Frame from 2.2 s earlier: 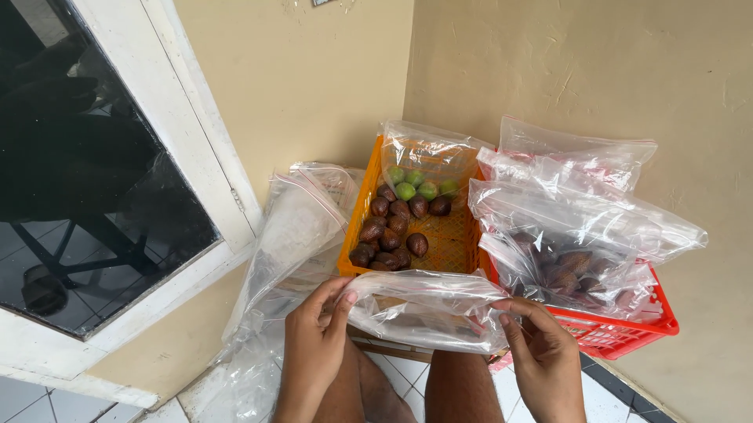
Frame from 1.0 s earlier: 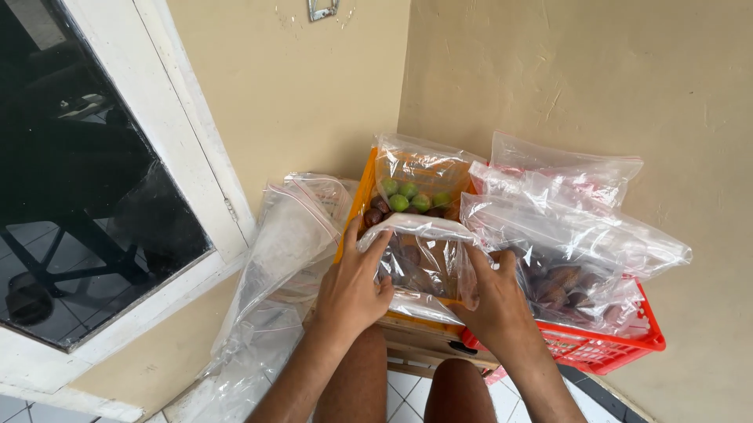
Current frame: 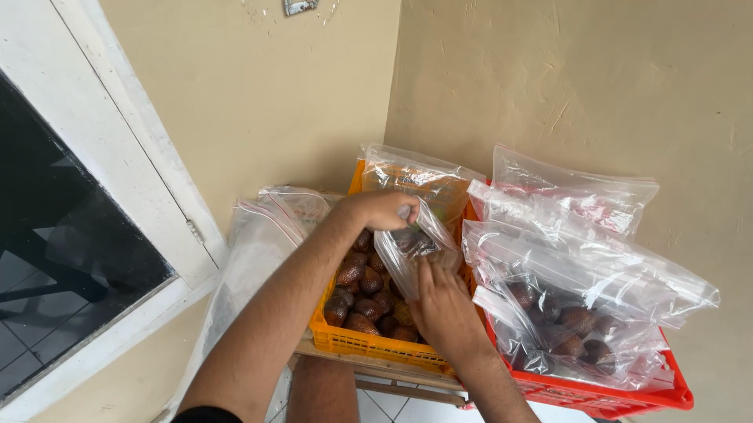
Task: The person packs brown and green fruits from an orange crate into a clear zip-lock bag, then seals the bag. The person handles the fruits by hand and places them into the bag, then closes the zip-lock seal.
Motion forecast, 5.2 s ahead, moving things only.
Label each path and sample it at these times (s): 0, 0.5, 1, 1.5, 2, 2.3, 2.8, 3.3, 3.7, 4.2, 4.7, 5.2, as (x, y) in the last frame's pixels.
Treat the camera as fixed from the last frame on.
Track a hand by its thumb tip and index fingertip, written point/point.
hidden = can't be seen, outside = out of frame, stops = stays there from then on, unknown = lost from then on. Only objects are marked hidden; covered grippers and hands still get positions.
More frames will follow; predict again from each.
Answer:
clear zip-lock bag: (416, 249) (427, 264) (428, 266) (422, 270) (428, 271) (428, 280) (428, 272) stops
brown salak fruit: hidden hidden hidden hidden hidden (433, 253) (423, 278) (422, 282) hidden hidden hidden hidden
left hand: (390, 225)/(407, 230) (425, 237)/(458, 212) (389, 267)/(395, 242) (379, 296)/(381, 281) (386, 289)/(386, 287) (389, 300)/(413, 272) (386, 310)/(401, 291) (386, 309)/(396, 290) (385, 311)/(395, 290) (388, 310)/(403, 283) (386, 306)/(397, 289) (386, 308)/(397, 288)
right hand: (408, 301)/(414, 259) (390, 305)/(406, 305) (406, 308)/(420, 308) (420, 304)/(412, 299) (435, 340)/(420, 327) (418, 272)/(421, 243) (422, 290)/(416, 269) (427, 295)/(417, 273) (433, 310)/(424, 295) (438, 307)/(427, 297) (428, 326)/(432, 325) (441, 331)/(429, 305)

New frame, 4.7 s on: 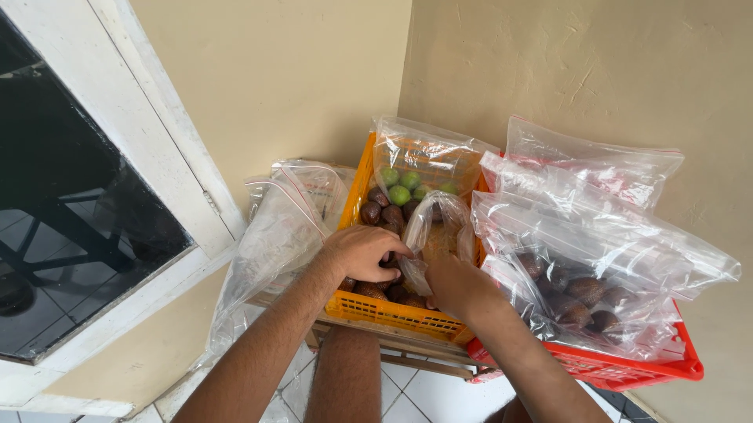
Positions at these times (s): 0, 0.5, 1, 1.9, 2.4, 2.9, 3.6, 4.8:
brown salak fruit: hidden (438, 300) (428, 243) (430, 251) (429, 257) (428, 259) hidden hidden
brown salak fruit: hidden hidden hidden hidden hidden hidden (411, 283) (430, 250)
left hand: (395, 275)/(406, 260) (395, 276)/(407, 259) (399, 281)/(408, 258) (401, 279)/(408, 266) (403, 280)/(408, 268) (401, 274)/(405, 263) (386, 231)/(399, 225) (396, 273)/(410, 256)
right hand: (437, 298)/(441, 297) (449, 300)/(438, 277) (422, 257)/(425, 237) (426, 266)/(421, 250) (428, 273)/(427, 255) (431, 275)/(430, 258) (409, 300)/(406, 288) (428, 248)/(439, 234)

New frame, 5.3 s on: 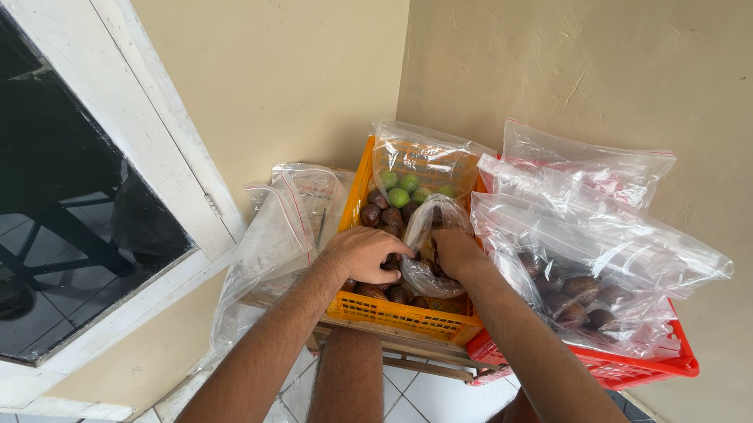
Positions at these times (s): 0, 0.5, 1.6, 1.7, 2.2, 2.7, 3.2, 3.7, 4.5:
brown salak fruit: hidden hidden (378, 280) (378, 280) (377, 276) (435, 187) (429, 237) (427, 250) (427, 260)
left hand: (394, 273)/(408, 253) (394, 272)/(409, 251) (382, 224)/(395, 214) (382, 224)/(394, 213) (380, 222)/(391, 213) (399, 240)/(413, 218) (404, 265)/(413, 244) (402, 271)/(413, 244) (402, 272)/(414, 249)
right hand: (442, 254)/(440, 250) (443, 255)/(433, 255) (408, 249)/(400, 244) (397, 262)/(389, 253) (382, 290)/(367, 268) (433, 198)/(440, 174) (431, 244)/(427, 227) (432, 257)/(421, 245) (435, 251)/(426, 250)

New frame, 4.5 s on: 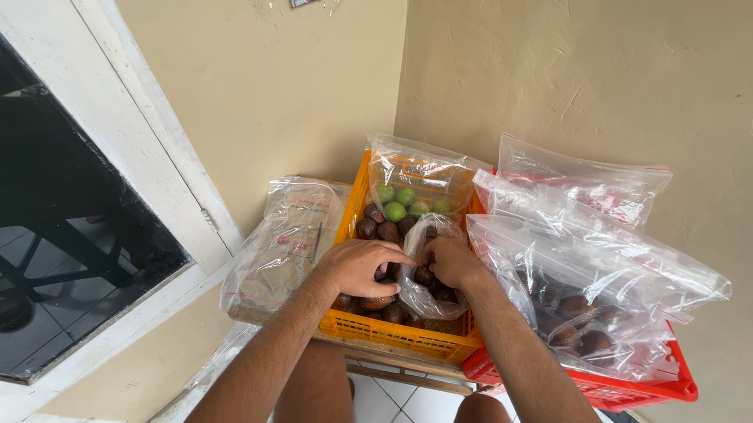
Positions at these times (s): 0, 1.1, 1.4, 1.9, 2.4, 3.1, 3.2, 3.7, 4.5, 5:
clear zip-lock bag: (432, 270) (431, 268) (426, 273) (427, 274) (427, 274) (433, 277) (433, 276) (435, 274) (434, 273) (407, 238)
brown salak fruit: hidden hidden (384, 234) (384, 234) (384, 235) (434, 254) (432, 260) (435, 260) hidden hidden
left hand: (397, 289)/(408, 265) (395, 274)/(409, 253) (359, 229)/(374, 212) (342, 225)/(354, 206) (338, 221)/(347, 207) (397, 272)/(412, 243) (398, 273)/(414, 241) (394, 272)/(416, 238) (412, 305)/(419, 302) (349, 233)/(359, 230)
right hand: (432, 265)/(423, 264) (438, 263)/(424, 267) (428, 252)/(420, 254) (396, 258)/(390, 252) (359, 275)/(355, 253) (441, 259)/(434, 247) (441, 264)/(432, 254) (453, 229)/(439, 208) (441, 226)/(440, 227) (444, 214)/(447, 203)

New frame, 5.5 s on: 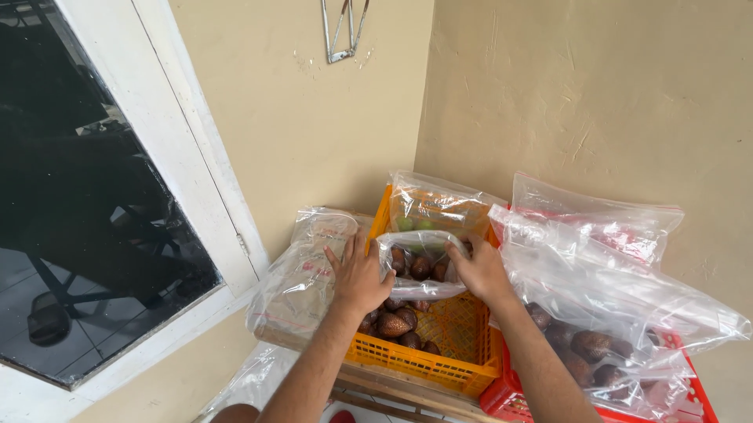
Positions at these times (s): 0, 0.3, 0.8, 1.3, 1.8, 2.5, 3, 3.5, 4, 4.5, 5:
clear zip-lock bag: (420, 267) (426, 278) (435, 276) (436, 287) (434, 314) (443, 329) (441, 312) (439, 303) (444, 299) (456, 312) (455, 314)
left hand: (388, 273)/(374, 241) (386, 276)/(381, 250) (393, 276)/(386, 272) (398, 247)/(394, 236) (370, 269)/(367, 267) (395, 273)/(392, 265) (391, 270)/(388, 264) (370, 252)/(371, 249) (382, 245)/(384, 239) (413, 254)/(404, 238) (395, 247)/(393, 236)
right hand: (448, 247)/(455, 243) (460, 277)/(470, 265) (485, 267)/(491, 252) (492, 270)/(488, 259) (484, 290)/(491, 275) (498, 275)/(497, 272) (498, 285)/(501, 281) (536, 271)/(530, 263) (522, 267)/(524, 257) (510, 275)/(510, 268) (519, 274)/(516, 269)

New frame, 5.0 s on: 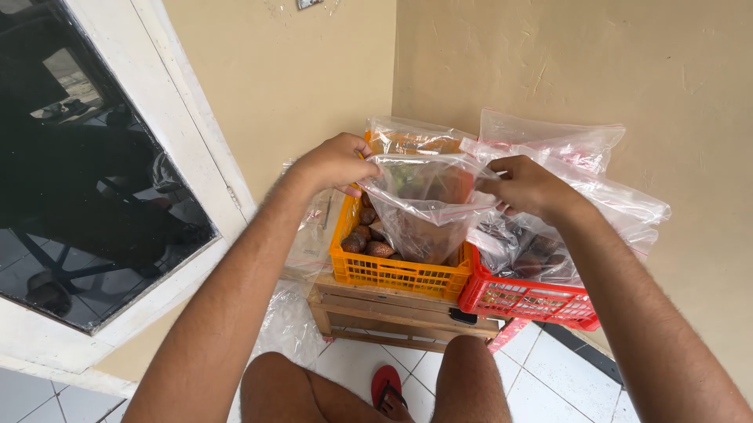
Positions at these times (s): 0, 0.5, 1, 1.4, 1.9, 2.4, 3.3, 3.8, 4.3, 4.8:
left hand: (374, 172)/(372, 166) (356, 166)/(353, 151) (379, 158)/(385, 154) (357, 164)/(360, 156) (364, 158)/(361, 151) (347, 149)/(344, 143) (367, 136)/(365, 136) (361, 130)/(362, 134) (358, 134)/(357, 141) (352, 132)/(351, 136)
right hand: (482, 186)/(480, 185) (508, 174)/(507, 164) (488, 174)/(483, 169) (499, 176)/(496, 159) (496, 181)/(488, 165) (519, 166)/(512, 152) (521, 166)/(516, 157) (532, 163)/(530, 157) (526, 164)/(520, 159) (532, 167)/(523, 157)

